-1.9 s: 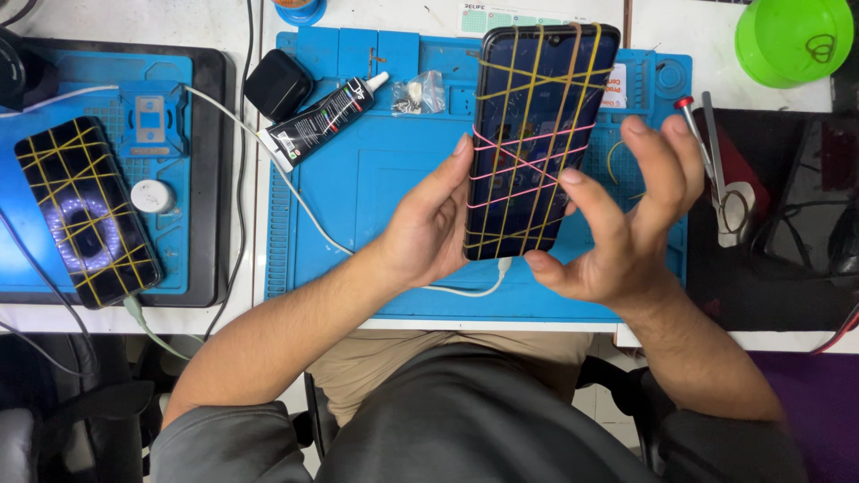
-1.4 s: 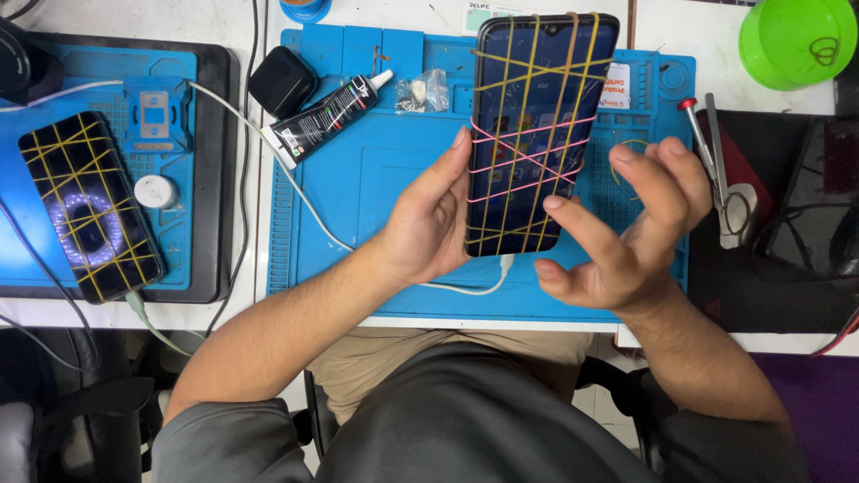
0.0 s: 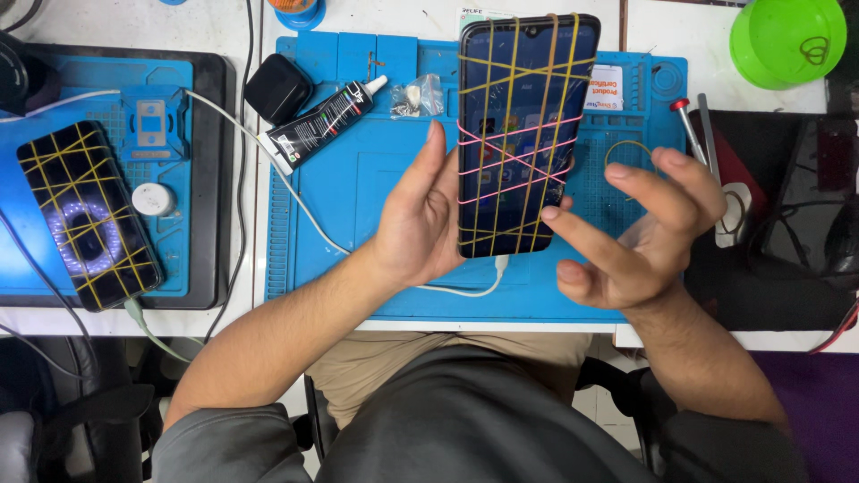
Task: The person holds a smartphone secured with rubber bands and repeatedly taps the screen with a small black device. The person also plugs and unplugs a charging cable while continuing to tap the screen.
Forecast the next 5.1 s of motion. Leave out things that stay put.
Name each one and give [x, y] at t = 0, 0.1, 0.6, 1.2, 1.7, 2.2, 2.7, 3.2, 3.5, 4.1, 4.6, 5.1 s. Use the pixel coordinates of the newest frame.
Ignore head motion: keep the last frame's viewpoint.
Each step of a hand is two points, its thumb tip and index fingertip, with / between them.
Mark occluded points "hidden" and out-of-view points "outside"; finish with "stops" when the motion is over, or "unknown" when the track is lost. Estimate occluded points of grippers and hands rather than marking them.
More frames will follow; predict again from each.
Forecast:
smartphone with yellow and pink rubber bands: [519, 137] [521, 137] [524, 140] [535, 148] [563, 191] [560, 190] [533, 157] [528, 148] [529, 151] [552, 175] stops
left hand: [433, 127]/[535, 130] [432, 128]/[534, 129] [437, 130]/[532, 129] [451, 136]/[547, 144] [496, 169]/[571, 187] [487, 167]/[568, 179] [459, 147]/[538, 149] [451, 143]/[533, 144] [454, 145]/[535, 145] [486, 168]/[550, 168] stops
right hand: [559, 274]/[549, 217] [556, 271]/[547, 216] [553, 258]/[559, 208] [596, 214]/[639, 140] [623, 158]/[635, 106] [617, 154]/[629, 100] [548, 228]/[611, 102] [526, 263]/[598, 121] [531, 260]/[594, 117] [568, 180]/[612, 92] [583, 181]/[613, 93] [563, 181]/[612, 86]

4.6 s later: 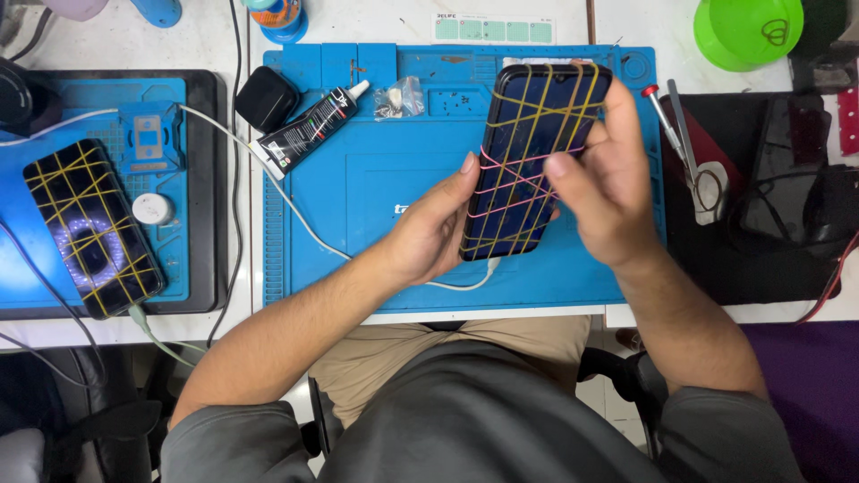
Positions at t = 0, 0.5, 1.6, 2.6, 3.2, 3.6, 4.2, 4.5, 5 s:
smartphone with yellow and pink rubber bands: [529, 162] [528, 162] [512, 165] [463, 129] [501, 155] [496, 152] [509, 154] [515, 159] [498, 141]
left hand: [467, 155]/[534, 155] [467, 153]/[531, 150] [452, 147]/[536, 153] [395, 114]/[492, 113] [444, 142]/[519, 143] [429, 135]/[523, 138] [455, 147]/[518, 147] [457, 147]/[539, 153] [436, 132]/[528, 138]
right hand: [556, 160]/[580, 74] [539, 162]/[578, 68] [583, 153]/[586, 70] [500, 258]/[495, 210] [523, 179]/[571, 81] [492, 238]/[569, 98] [521, 156]/[573, 86] [534, 165]/[594, 63] [513, 205]/[593, 62]

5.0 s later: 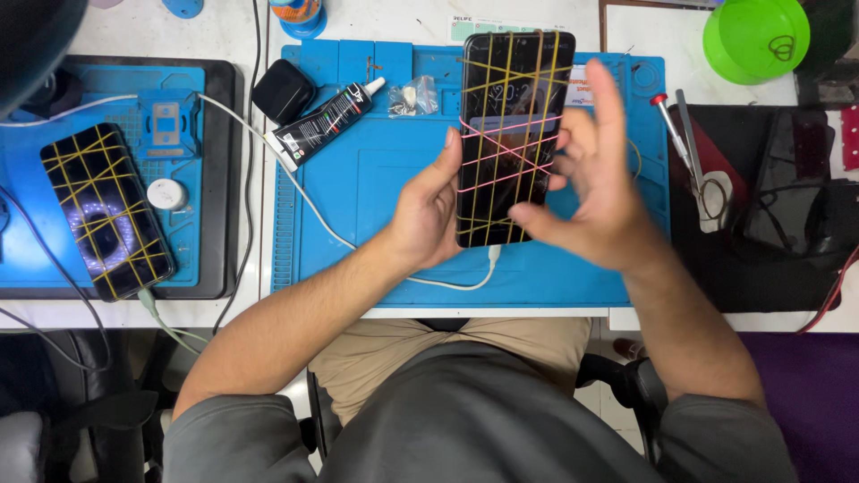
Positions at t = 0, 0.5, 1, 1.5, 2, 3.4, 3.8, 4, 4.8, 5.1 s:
smartphone with yellow and pink rubber bands: [509, 140] [536, 169] [516, 142] [510, 140] [509, 137] [516, 148] [512, 147] [489, 127] [417, 79] [450, 87]
small black and green device with fan: [538, 163] [538, 163] [538, 163] [538, 163] [538, 163] [538, 163] [538, 163] [538, 163] [526, 160] [659, 85]
left hand: [449, 129]/[538, 138] [476, 152]/[550, 154] [460, 139]/[524, 138] [456, 135]/[522, 126] [447, 127]/[526, 134] [454, 141]/[520, 145] [451, 137]/[519, 139] [422, 115]/[512, 107] [348, 47]/[438, 31] [385, 75]/[480, 64]
right hand: [522, 202]/[605, 65] [594, 120]/[630, 43] [509, 176]/[579, 81] [492, 196]/[578, 75] [538, 192]/[582, 70] [547, 197]/[570, 135] [545, 191]/[565, 137] [617, 165]/[614, 144] [525, 202]/[510, 124] [633, 152]/[667, 49]

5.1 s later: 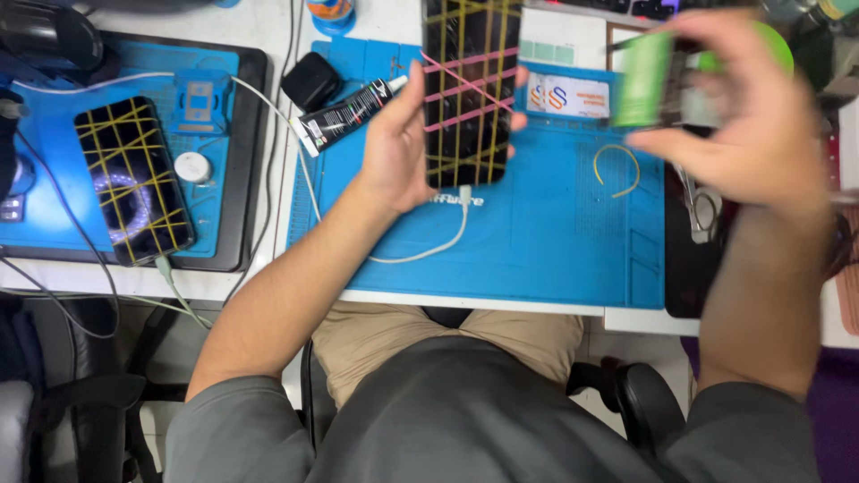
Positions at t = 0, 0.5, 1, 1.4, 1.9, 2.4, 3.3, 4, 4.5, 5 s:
smartphone with yellow and pink rubber bands: [470, 78] [490, 102] [485, 98] [486, 99] [531, 99] [532, 126] [494, 150] [535, 125] [509, 106] [473, 71]
small black and green device with fan: [660, 83] [792, 57] [784, 64] [768, 48] [720, 86] [643, 108] [551, 146] [703, 67] [647, 115] [520, 220]
left hand: [412, 62]/[498, 60] [433, 92]/[515, 85] [422, 84]/[512, 80] [433, 82]/[519, 81] [517, 176]/[489, 69] [505, 183]/[495, 87] [501, 199]/[510, 96] [511, 188]/[491, 77] [488, 134]/[495, 85] [410, 68]/[498, 65]
right hand: [635, 148]/[668, 53] [732, 154]/[787, 52] [733, 160]/[799, 48] [734, 144]/[783, 44] [670, 166]/[711, 72] [611, 166]/[626, 81] [538, 193]/[540, 103] [661, 129]/[735, 9] [613, 173]/[661, 78] [530, 257]/[508, 211]

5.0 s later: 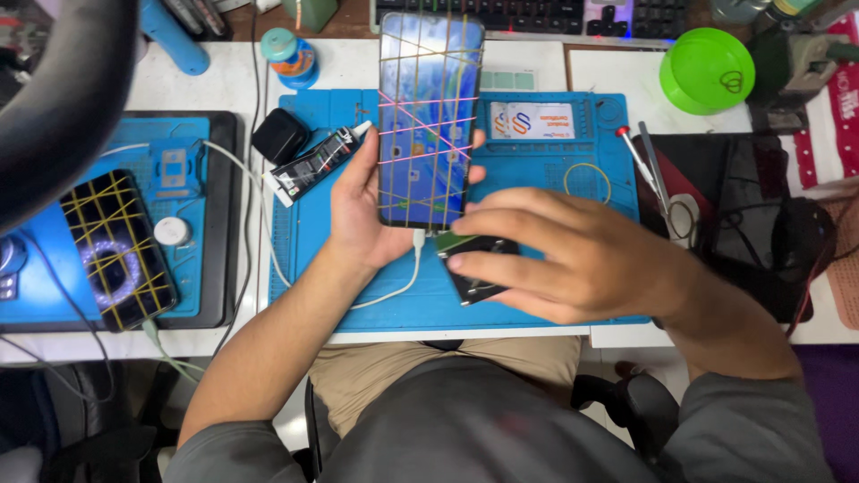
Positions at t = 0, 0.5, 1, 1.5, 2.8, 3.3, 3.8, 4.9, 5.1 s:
smartphone with yellow and pink rubber bands: [428, 122] [467, 146] [473, 157] [480, 162] [471, 159] stops
small black and green device with fan: [479, 264] [615, 127] [508, 287] [564, 205] stops
left hand: [367, 125]/[452, 114] [407, 158]/[486, 138] [417, 173]/[483, 132] [412, 180]/[488, 133] [404, 185]/[479, 132] [403, 182]/[482, 140] [408, 180]/[485, 134] [411, 181]/[481, 123] [408, 179]/[480, 124]
right hand: [495, 297]/[461, 260] [583, 185]/[588, 129] [525, 318]/[490, 306] [552, 235]/[539, 186] [506, 249]/[525, 162] [509, 243]/[530, 160] [530, 242]/[556, 143] [618, 394]/[587, 337] [621, 395]/[588, 342]

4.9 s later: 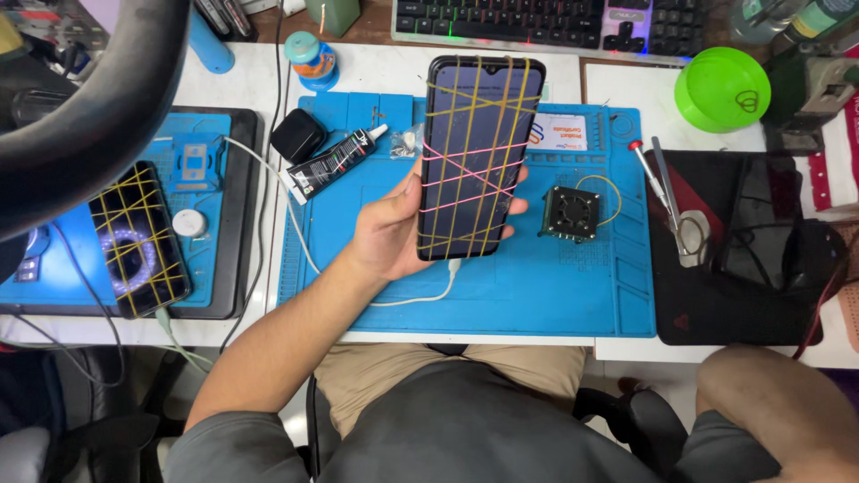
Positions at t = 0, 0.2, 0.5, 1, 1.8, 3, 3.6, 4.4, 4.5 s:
smartphone with yellow and pink rubber bands: [476, 158] [478, 158] [474, 158] [473, 145] [505, 144] [497, 131] stops
left hand: [417, 182]/[490, 128] [415, 181]/[488, 130] [415, 184]/[488, 129] [404, 157]/[485, 118] [429, 143]/[523, 133] [421, 145]/[507, 145] [424, 145]/[497, 143] stops
right hand: [614, 404]/[585, 345] [618, 405]/[586, 350] [619, 374]/[588, 321] [522, 267]/[583, 90] [526, 286]/[579, 125] [507, 294]/[511, 240] [491, 286]/[492, 239] [498, 292]/[498, 240] [495, 293]/[494, 241]

